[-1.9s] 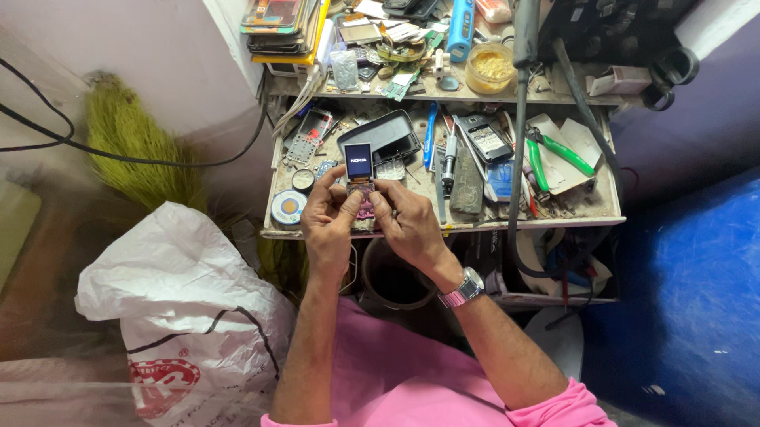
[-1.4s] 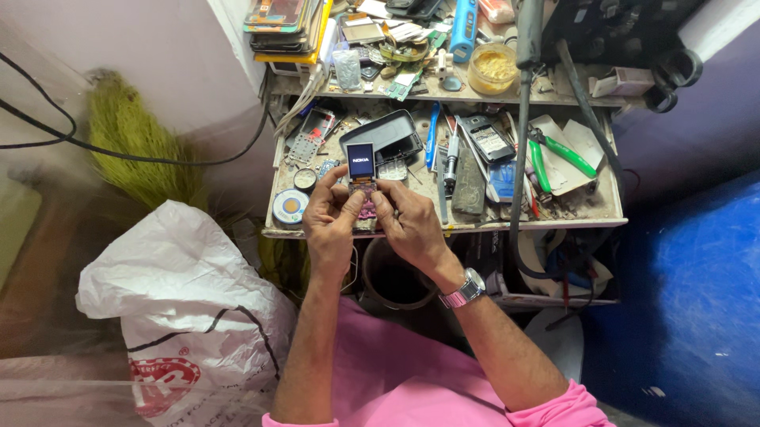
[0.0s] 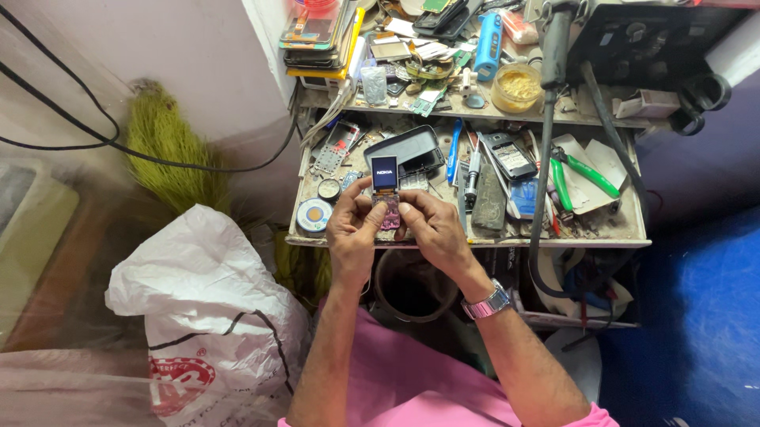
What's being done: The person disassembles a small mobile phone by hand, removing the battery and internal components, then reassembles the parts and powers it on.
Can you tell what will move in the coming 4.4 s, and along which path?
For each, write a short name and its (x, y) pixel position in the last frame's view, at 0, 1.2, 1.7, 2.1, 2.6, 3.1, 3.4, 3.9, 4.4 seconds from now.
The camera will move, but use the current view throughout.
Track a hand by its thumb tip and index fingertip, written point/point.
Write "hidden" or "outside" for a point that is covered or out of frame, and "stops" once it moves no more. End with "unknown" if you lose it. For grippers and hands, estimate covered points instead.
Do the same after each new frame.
small Nokia phone without casing: (385, 193) (389, 196) (388, 195) (387, 195) (388, 196) (384, 191) (370, 207) (378, 218) (382, 223)
black phone battery: hidden hidden hidden hidden hidden hidden (377, 206) (386, 215) (390, 222)
left hand: (383, 206)/(374, 179) (387, 208)/(378, 182) (387, 208)/(377, 181) (386, 207)/(376, 181) (386, 209)/(377, 182) (389, 204)/(376, 181) (362, 202)/(383, 199) (362, 210)/(391, 211) (365, 218)/(394, 219)
right hand: (402, 206)/(392, 197) (400, 208)/(395, 206) (401, 208)/(394, 204) (401, 206)/(393, 203) (400, 205)/(394, 205) (391, 210)/(396, 195) (388, 232)/(383, 206) (393, 237)/(385, 197) (400, 245)/(390, 205)

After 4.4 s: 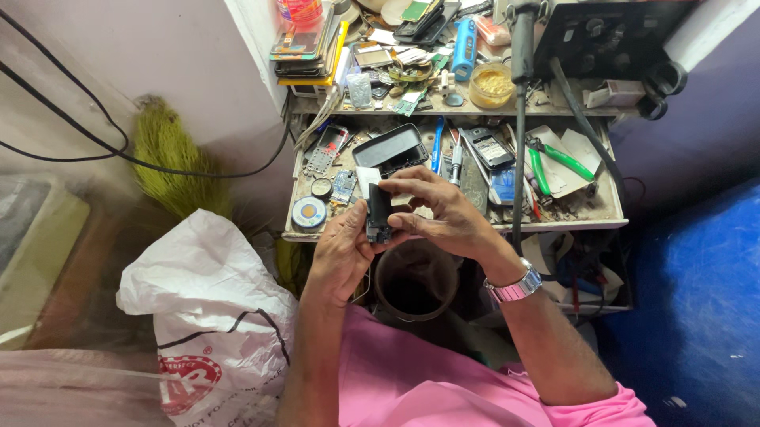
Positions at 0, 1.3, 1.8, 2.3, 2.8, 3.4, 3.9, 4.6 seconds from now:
small Nokia phone without casing: (373, 206) (386, 213) (424, 200) (446, 192) (440, 201) (404, 180) (382, 178) (387, 184)
black phone battery: (380, 204) (395, 213) hidden hidden hidden hidden hidden hidden
left hand: (357, 203)/(385, 203) (380, 206)/(404, 205) (420, 197)/(432, 193) (439, 209)/(440, 177) (434, 217)/(434, 185) (407, 197)/(397, 171) (386, 191)/(372, 165) (392, 196)/(381, 170)
right hand: (390, 224)/(379, 188) (405, 240)/(394, 188) (423, 234)/(425, 183) (452, 230)/(447, 176) (455, 237)/(443, 181) (437, 215)/(433, 182) (404, 187)/(395, 178) (402, 189)/(398, 191)

